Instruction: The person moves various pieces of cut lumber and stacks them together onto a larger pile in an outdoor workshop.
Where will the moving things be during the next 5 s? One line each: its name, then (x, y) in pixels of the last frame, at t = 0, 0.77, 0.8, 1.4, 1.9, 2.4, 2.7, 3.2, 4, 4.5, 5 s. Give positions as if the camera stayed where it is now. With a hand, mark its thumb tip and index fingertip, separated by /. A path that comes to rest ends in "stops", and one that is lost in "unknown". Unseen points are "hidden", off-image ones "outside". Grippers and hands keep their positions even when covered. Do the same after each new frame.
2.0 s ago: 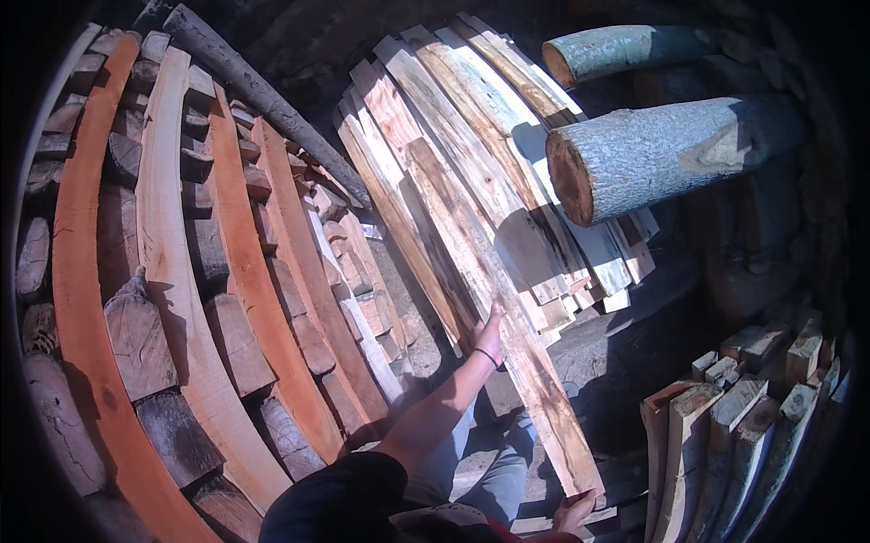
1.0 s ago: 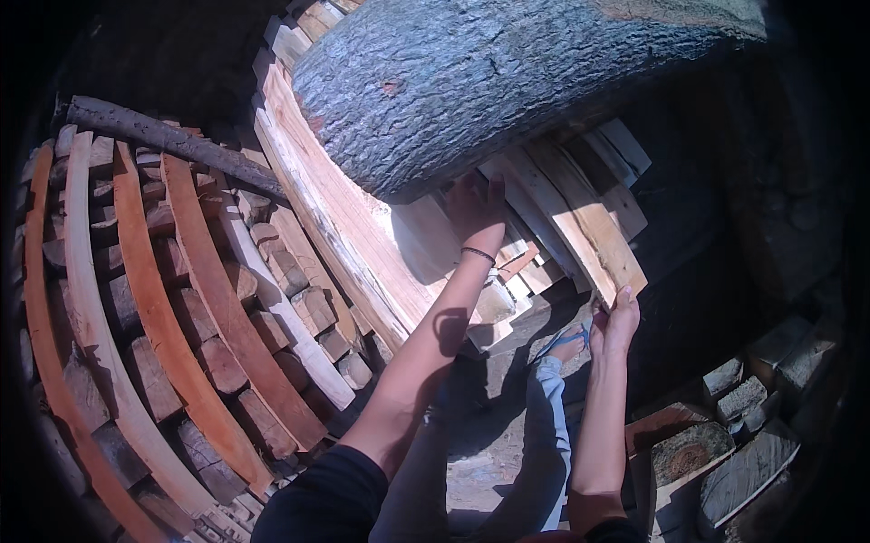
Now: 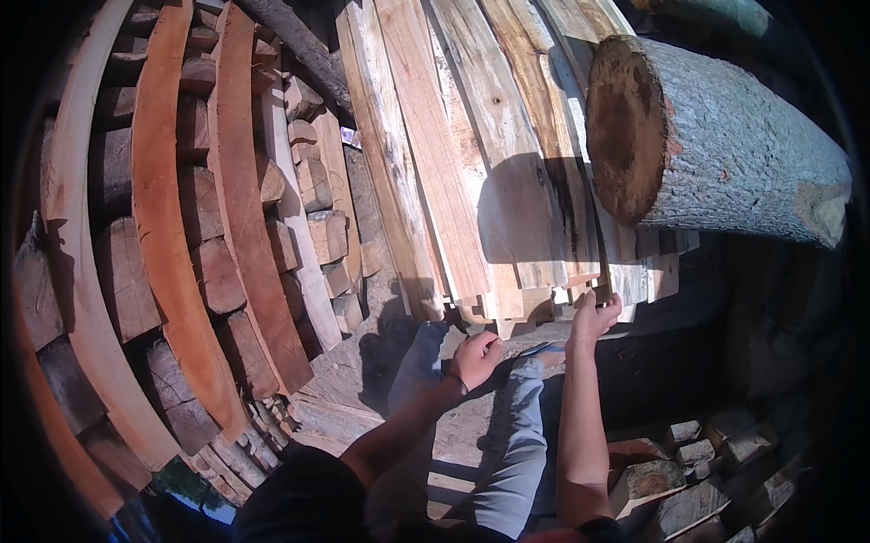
pale wooden plank with brown streaks: (567, 143) (559, 94) (559, 94) hidden hidden hidden hidden hidden hidden hidden hidden
pale rough wooden plank with a reddish end: hidden hidden hidden hidden outside outside outside outside (321, 248) (334, 252) hidden
left hand: (500, 342)/(497, 341) (389, 375)/(392, 375) (395, 380)/(398, 375) (449, 507)/(454, 489) outside unknown
right hand: (590, 292)/(612, 299) (518, 396)/(523, 389) (510, 411)/(513, 403) outside outside outside outside outside (444, 434)/(449, 427) (473, 492)/(472, 487) (445, 504)/(446, 497)

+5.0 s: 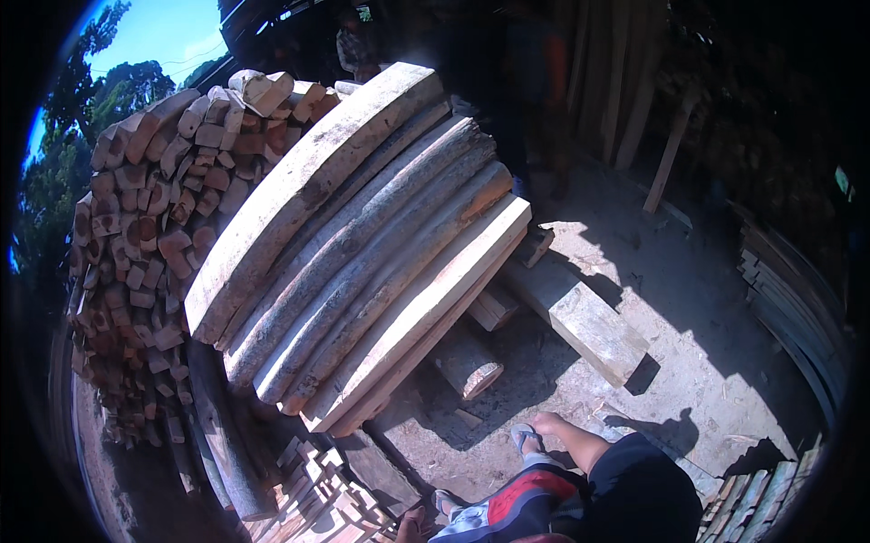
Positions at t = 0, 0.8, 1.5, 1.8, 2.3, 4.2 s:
left hand: (423, 505)/(425, 510) (457, 462)/(455, 466) (448, 476)/(447, 480) (451, 480)/(450, 485) (459, 464)/(457, 468) (382, 487)/(359, 417)
right hand: (534, 426)/(535, 427) (550, 422)/(551, 425) (537, 414)/(536, 416) (539, 424)/(538, 426) (584, 390)/(585, 391) unknown

